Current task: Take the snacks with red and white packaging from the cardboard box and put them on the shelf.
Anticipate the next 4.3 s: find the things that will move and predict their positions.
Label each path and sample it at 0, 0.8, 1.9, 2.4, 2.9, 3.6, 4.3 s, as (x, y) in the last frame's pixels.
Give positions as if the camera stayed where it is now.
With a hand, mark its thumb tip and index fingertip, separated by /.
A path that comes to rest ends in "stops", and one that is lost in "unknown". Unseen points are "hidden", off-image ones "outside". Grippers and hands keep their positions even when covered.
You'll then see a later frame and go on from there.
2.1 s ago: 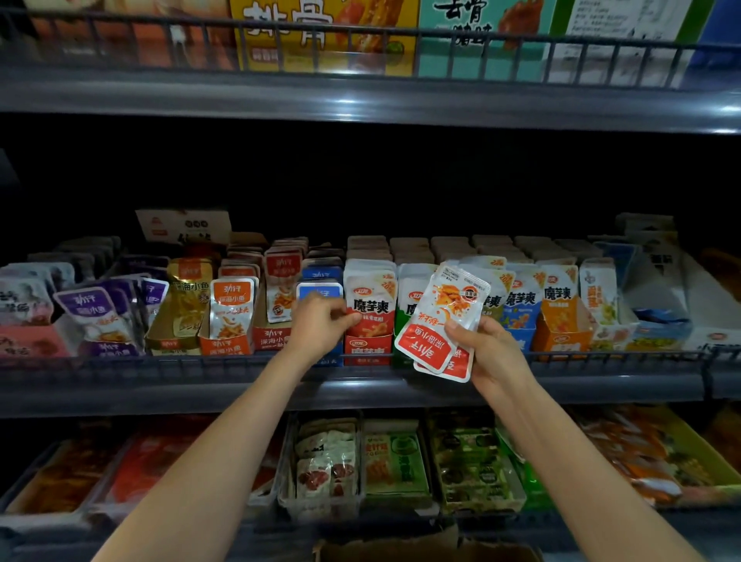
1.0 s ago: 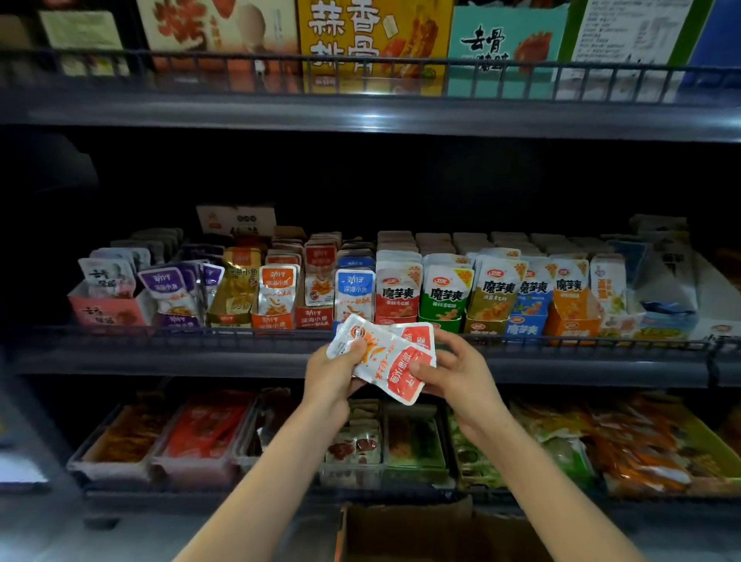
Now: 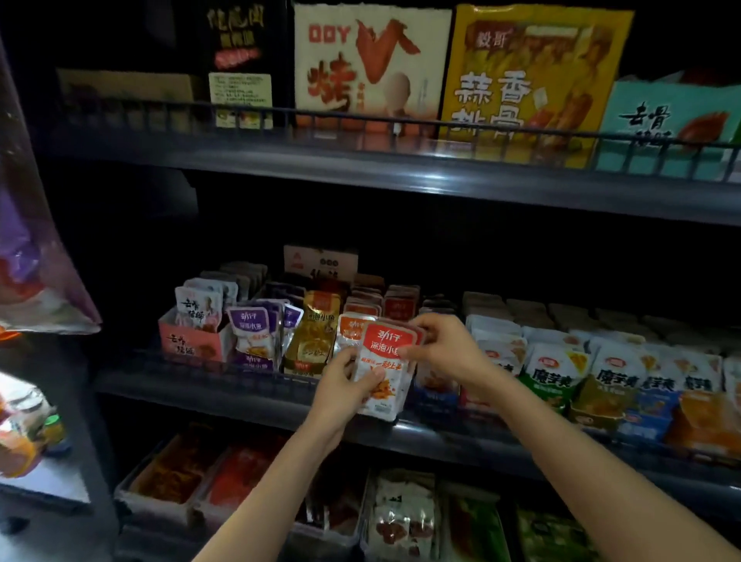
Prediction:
red and white snack packets: (384, 369) (397, 332) (396, 341) (395, 342) (397, 335) (401, 324) (401, 323)
red snack display box: (390, 376) (390, 376) (390, 376) (390, 376) (390, 376) (393, 352) (396, 353)
left hand: (384, 366)/(377, 351) (392, 323)/(386, 318) (394, 319)/(380, 285) (394, 314)/(377, 286) (394, 322)/(379, 288) (384, 317)/(376, 290) (396, 329)/(396, 328)
right hand: (393, 352)/(398, 333) (405, 311)/(404, 307) (403, 312)/(404, 304) (397, 310)/(400, 304) (396, 314)/(396, 301) (401, 300)/(402, 300) (403, 301)/(405, 300)

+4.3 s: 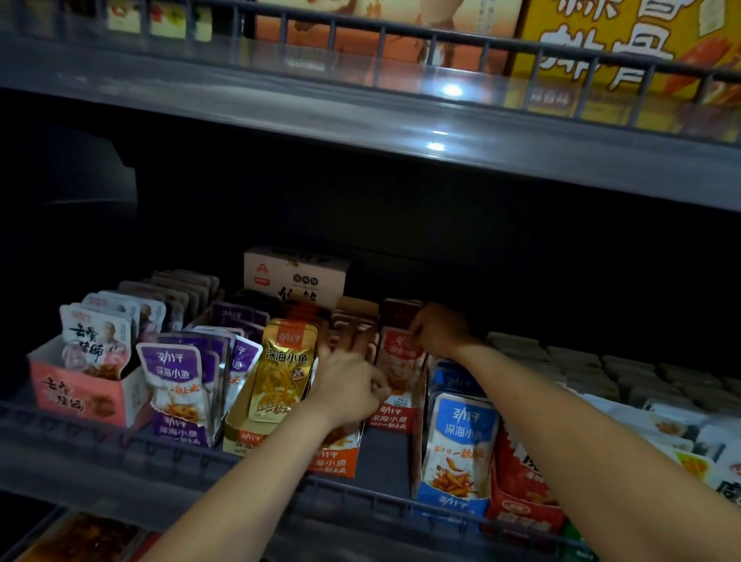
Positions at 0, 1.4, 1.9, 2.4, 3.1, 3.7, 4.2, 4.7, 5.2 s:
red and white snack packets: (398, 366) (392, 412) (394, 385) (393, 413) (396, 407) (399, 378) (397, 391) (395, 398) (397, 391)
red snack display box: (393, 417) (382, 481) (382, 467) stops
left hand: (393, 380)/(392, 375) (399, 408)/(373, 337) (410, 423)/(368, 341) (384, 412)/(378, 339) (393, 399)/(367, 339) (398, 374)/(354, 345) (396, 389)/(355, 338) (402, 381)/(353, 339) (396, 389)/(361, 328)
right hand: (403, 336)/(405, 334) (394, 377)/(403, 361) (406, 338)/(408, 335) (401, 368)/(401, 331) (399, 364)/(400, 331) (409, 342)/(416, 341) (401, 366)/(404, 330) (401, 371)/(407, 343) (404, 366)/(409, 345)

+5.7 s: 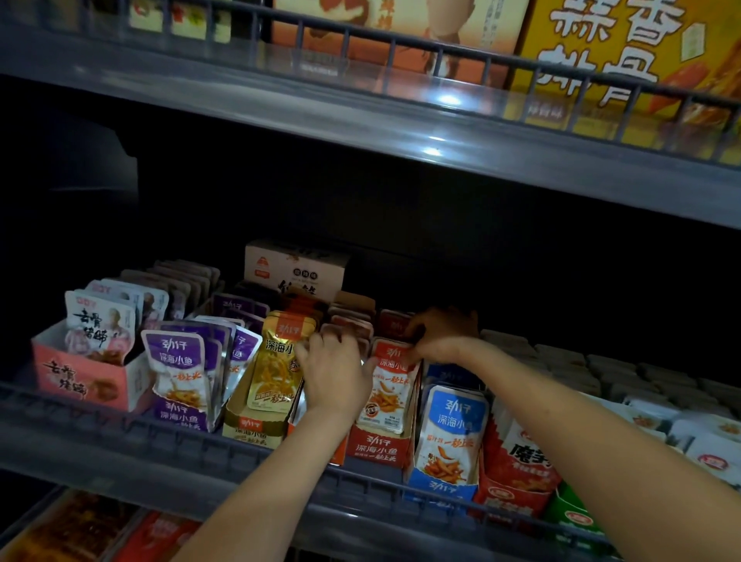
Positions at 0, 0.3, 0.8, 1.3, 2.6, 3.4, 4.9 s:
red and white snack packets: (389, 388) (392, 385) (377, 406) stops
orange and white snack packets: (301, 406) (301, 406) (301, 406) (301, 406) (327, 387) (334, 377) (329, 388)
left hand: (376, 349)/(347, 340) (378, 350)/(350, 339) (346, 354)/(328, 335) (280, 390)/(282, 386) (314, 385)/(306, 346) (329, 381)/(296, 351) (327, 409)/(306, 371)
right hand: (399, 356)/(402, 335) (401, 354)/(404, 333) (395, 338)/(398, 316) (322, 390)/(342, 331) (323, 380)/(338, 311) (330, 371)/(344, 331) (321, 387)/(331, 342)

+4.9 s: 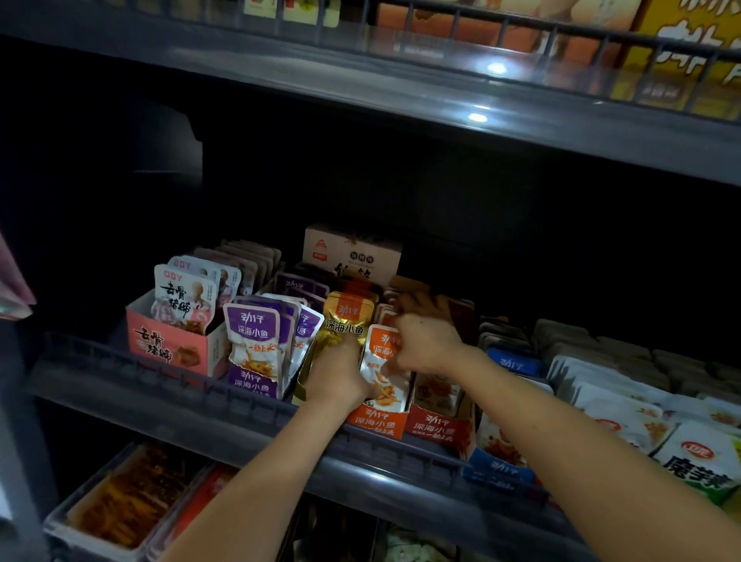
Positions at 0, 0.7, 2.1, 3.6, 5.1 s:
left hand: (384, 388)/(363, 351) (380, 393)/(358, 353) (390, 360)/(382, 301) (394, 351)/(385, 291) (281, 334)/(256, 282)
right hand: (380, 366)/(386, 325) (382, 360)/(391, 332) (399, 331)/(394, 298) (457, 320)/(453, 307) (307, 332)/(310, 299)

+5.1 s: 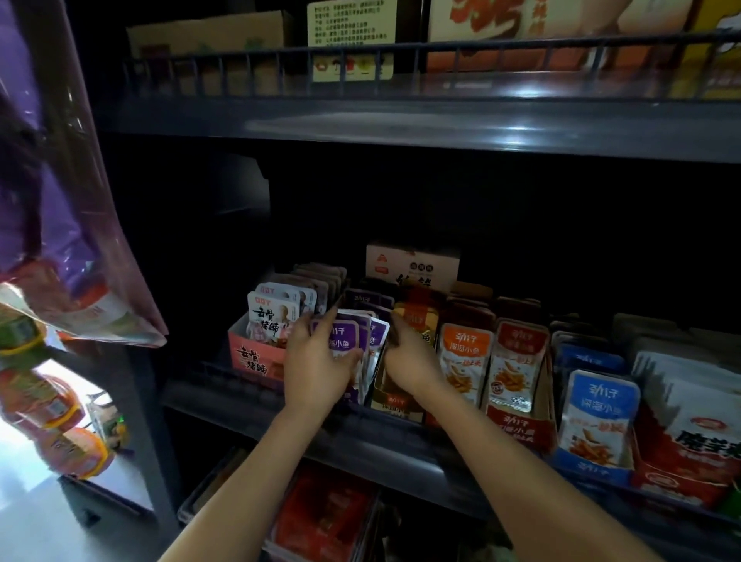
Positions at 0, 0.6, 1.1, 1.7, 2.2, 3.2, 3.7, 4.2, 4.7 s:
purple and white snack packets: (351, 345) (354, 344) (359, 343) (365, 343) (361, 346) (317, 334) (317, 334) (317, 334) hidden
left hand: (356, 345)/(330, 300) (364, 353)/(342, 300) (372, 339)/(353, 288) (368, 323)/(358, 299) (364, 333)/(349, 301) outside outside outside outside
right hand: (380, 342)/(378, 312) (376, 341)/(371, 299) (380, 297)/(374, 275) (391, 306)/(378, 286) (432, 316)/(409, 290) outside outside outside outside

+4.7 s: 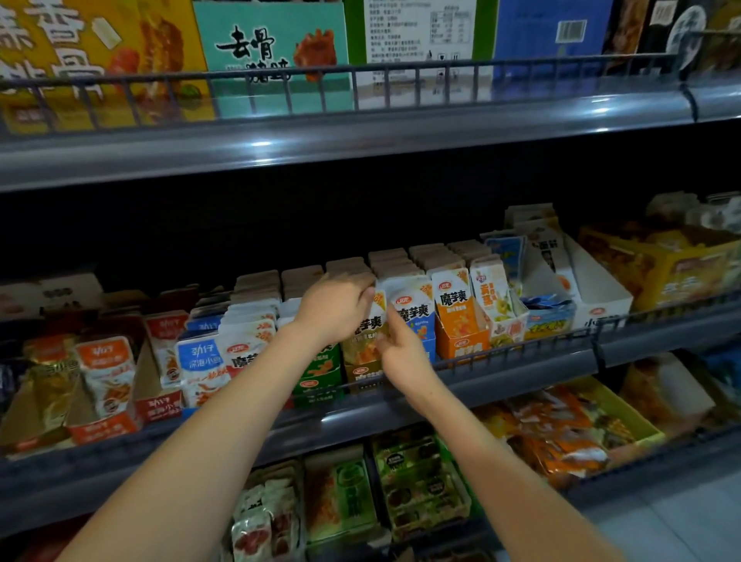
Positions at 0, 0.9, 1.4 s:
left hand: (371, 281)/(372, 275) (359, 283)/(361, 283) (354, 289)/(357, 290)
right hand: (377, 333)/(386, 296) (383, 275)/(383, 270) (370, 279)/(374, 285)

